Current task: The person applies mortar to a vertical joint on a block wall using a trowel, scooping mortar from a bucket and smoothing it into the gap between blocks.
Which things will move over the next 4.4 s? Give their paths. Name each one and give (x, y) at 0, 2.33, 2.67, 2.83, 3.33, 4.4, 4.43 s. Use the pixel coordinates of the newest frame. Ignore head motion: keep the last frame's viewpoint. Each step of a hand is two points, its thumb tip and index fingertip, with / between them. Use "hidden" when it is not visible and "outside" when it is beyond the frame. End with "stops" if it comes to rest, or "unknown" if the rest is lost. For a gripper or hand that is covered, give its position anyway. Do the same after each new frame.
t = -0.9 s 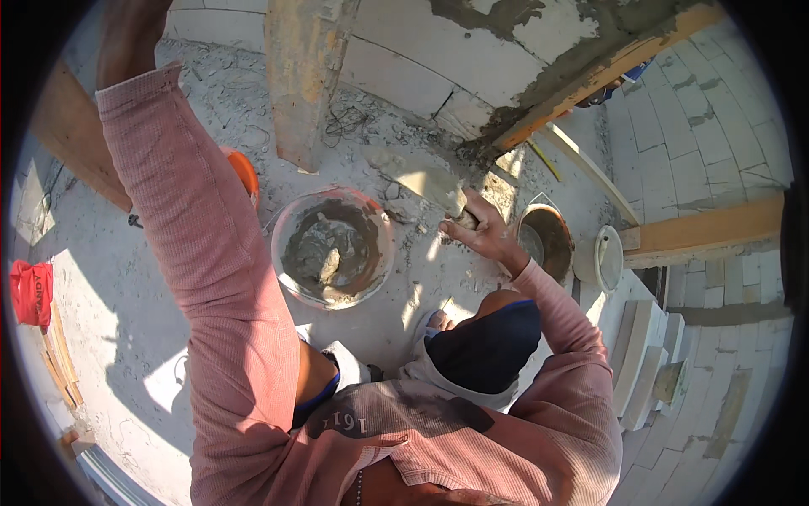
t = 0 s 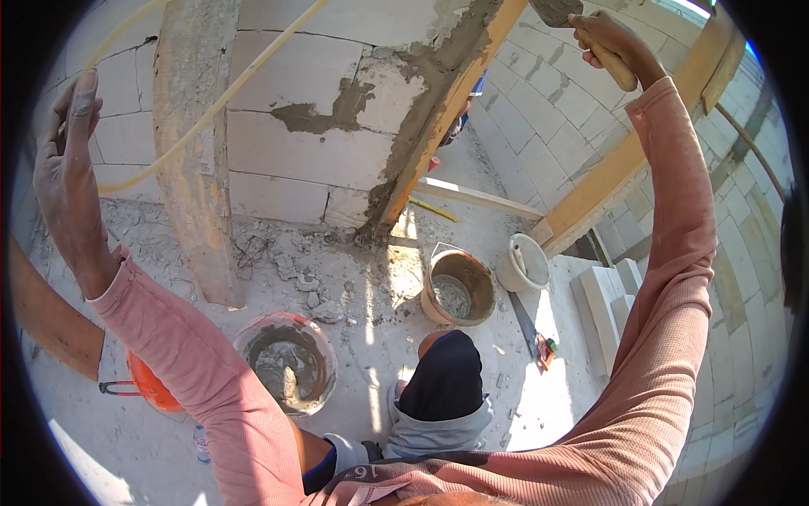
wooden-handled trowel: (571, 23) (316, 364) (378, 233) (482, 87) (585, 5) (475, 27) (473, 20)
looped yellow hose: (202, 124) hidden (153, 168) (187, 112) (196, 119) stops
right hand: (570, 11)/(580, 34) (349, 360)/(336, 348) (401, 271)/(401, 251) (483, 140)/(481, 133) outside/(589, 12) (469, 24)/(459, 37) (464, 16)/(455, 28)

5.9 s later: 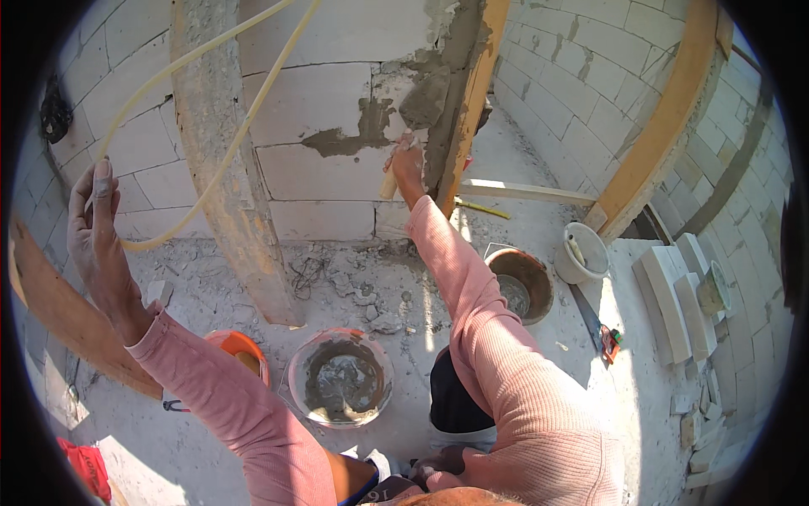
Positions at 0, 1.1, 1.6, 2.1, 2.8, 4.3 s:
wooden-handled trowel: (415, 124) outside (398, 39) (425, 49) (460, 65) outside
looped yellow hose: (221, 171) (239, 159) (233, 157) (250, 161) (234, 163) (242, 105)
left hand: (101, 177)/(104, 165) (128, 177)/(129, 169) (124, 173)/(126, 171) (146, 172)/(149, 168) (131, 169)/(131, 163) (129, 207)/(132, 211)
right hand: (402, 135)/(396, 142) outside outside/(393, 7) outside (455, 24)/(443, 35) outside

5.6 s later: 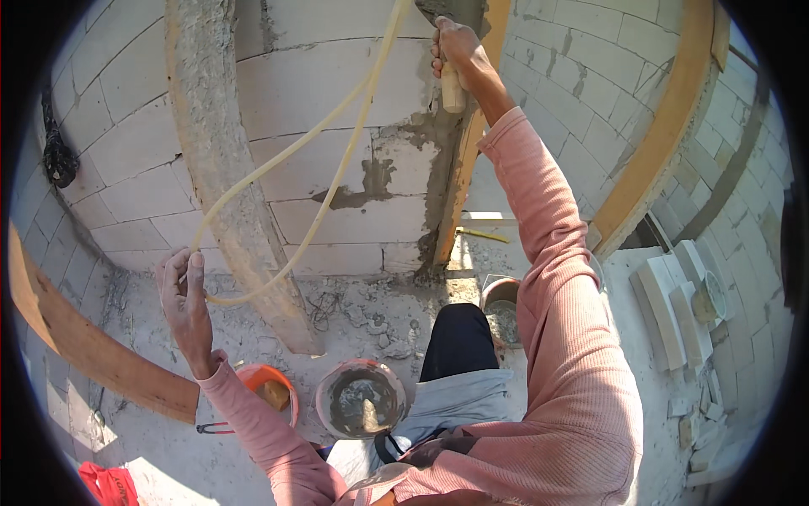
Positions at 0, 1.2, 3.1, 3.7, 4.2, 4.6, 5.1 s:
wooden-handled trowel: (441, 28) (466, 214) (398, 386) (512, 34) outside (483, 20) (454, 51)
looped yellow hose: (331, 190) (296, 235) hidden (249, 206) (284, 206) (281, 208) (290, 210)
left hand: (196, 258)/(197, 257) (213, 256)/(210, 252) (267, 253)/(236, 210) (153, 282)/(135, 267) (179, 268)/(157, 249) (179, 274)/(157, 253) (191, 272)/(168, 250)
right hand: (438, 24)/(434, 43) (483, 216)/(492, 225) (428, 383)/(416, 373) (526, 58)/(516, 58) outside outside (448, 1)/(444, 13)

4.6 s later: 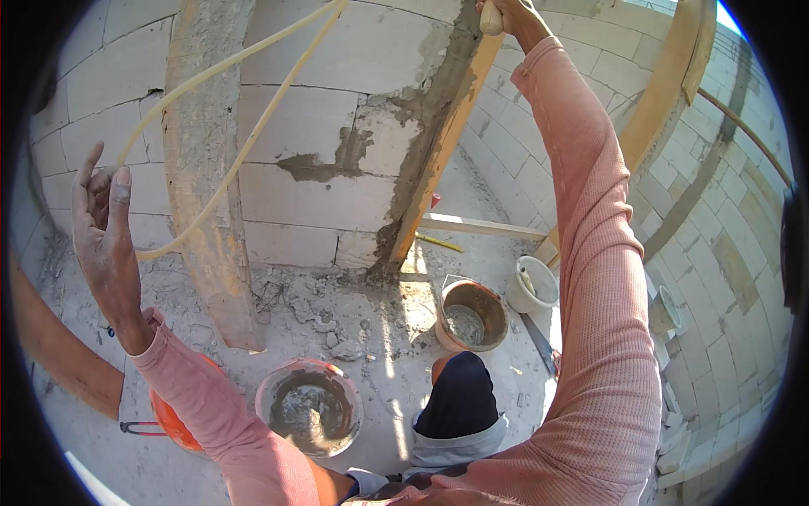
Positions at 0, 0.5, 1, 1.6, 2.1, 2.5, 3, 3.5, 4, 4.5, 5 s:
wooden-handled trowel: (490, 15) (458, 35) (424, 58) (476, 3) (423, 86) (392, 195) (381, 293) (357, 334) (510, 361) (486, 338) (584, 255)
pale pink mortar bucket: (310, 407) (310, 407) (310, 407) (310, 407) (310, 407) (310, 407) (310, 407) (310, 407) (318, 418) (417, 374) (542, 222)
looped yellow hose: (245, 149) (251, 157) (248, 138) (264, 122) (245, 146) (297, 150) (334, 184) outside stops
left hand: (114, 173)/(99, 145) (130, 175)/(112, 147) (114, 158)/(98, 125) (112, 169)/(97, 135) (128, 179)/(115, 148) (233, 200)/(228, 174) (330, 198)/(316, 193) (242, 420)/(232, 412) (298, 463)/(301, 464) (389, 460)/(365, 450) (553, 332)/(439, 324)
right hand: outside outside/(456, 2) (416, 68)/(408, 83) (446, 17)/(443, 18) (416, 100)/(406, 113) (387, 209)/(382, 224) (398, 305)/(397, 322) (382, 353)/(380, 350) (530, 388)/(527, 376) (550, 329)/(531, 314) (673, 285)/(638, 268)

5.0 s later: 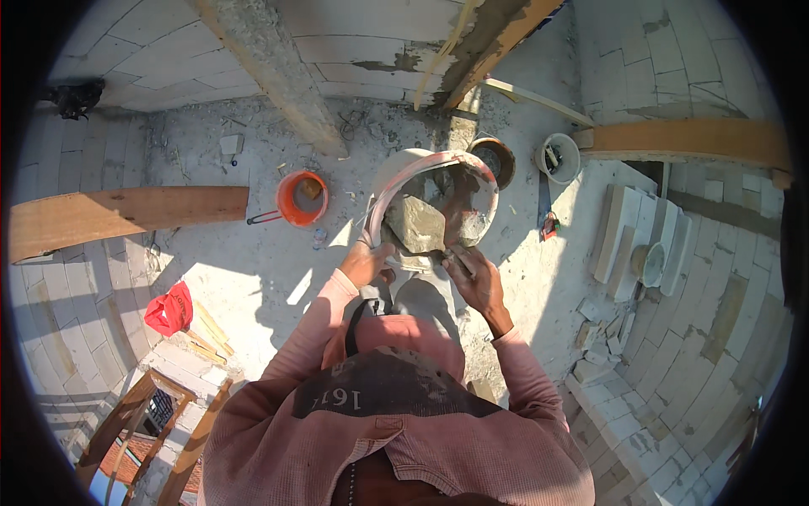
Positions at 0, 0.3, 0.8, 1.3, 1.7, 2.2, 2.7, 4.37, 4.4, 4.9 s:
wooden-handled trowel: (425, 233) (501, 220) (617, 11) (633, 6) outside (561, 12) outside outside outside hidden
pale pink mortar bucket: (432, 209) (466, 174) (484, 131) (418, 134) (462, 96) (371, 126) (342, 134) (387, 147) (387, 146) (352, 139)
left hand: (393, 248)/(387, 226) (414, 220)/(415, 214) (437, 182)/(444, 185) (377, 175)/(385, 176) (418, 127)/(429, 133) (332, 167)/(344, 165) (303, 174)/(313, 170) (347, 190)/(352, 184) (345, 188)/(351, 183) (311, 183)/(322, 174)
right hand: (449, 262)/(455, 245) (497, 263)/(510, 248) (630, 83)/(626, 79) (622, 58)/(637, 55) (588, 7)/(574, 4) (514, 36)/(515, 39) outside (658, 40)/(677, 32) (638, 45)/(659, 37) outside

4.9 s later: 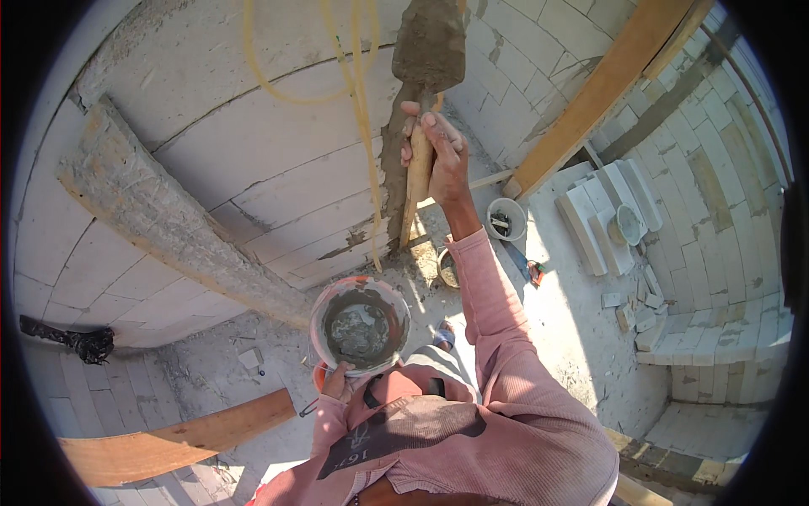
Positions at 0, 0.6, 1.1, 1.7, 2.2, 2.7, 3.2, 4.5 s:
wooden-handled trowel: (429, 70) (417, 301) (413, 299) (458, 283) (486, 32) (510, 84) (409, 58) (389, 203)
pale pink mortar bucket: (360, 325) (366, 306) (395, 292) (413, 263) (433, 248) (404, 276) (359, 309) (331, 343)
left hand: (350, 369)/(352, 358) (346, 353)/(347, 349) (382, 354)/(372, 341) (393, 319)/(398, 317) (408, 298)/(421, 295) (384, 325)/(393, 327) (347, 357)/(352, 352) (317, 386)/(321, 376)
right hand: (432, 119)/(409, 111) (464, 317)/(454, 297) (429, 328)/(420, 313) (482, 306)/(479, 286) (523, 85)/(513, 83) (511, 136)/(497, 145) (419, 98)/(397, 105) (391, 225)/(379, 232)

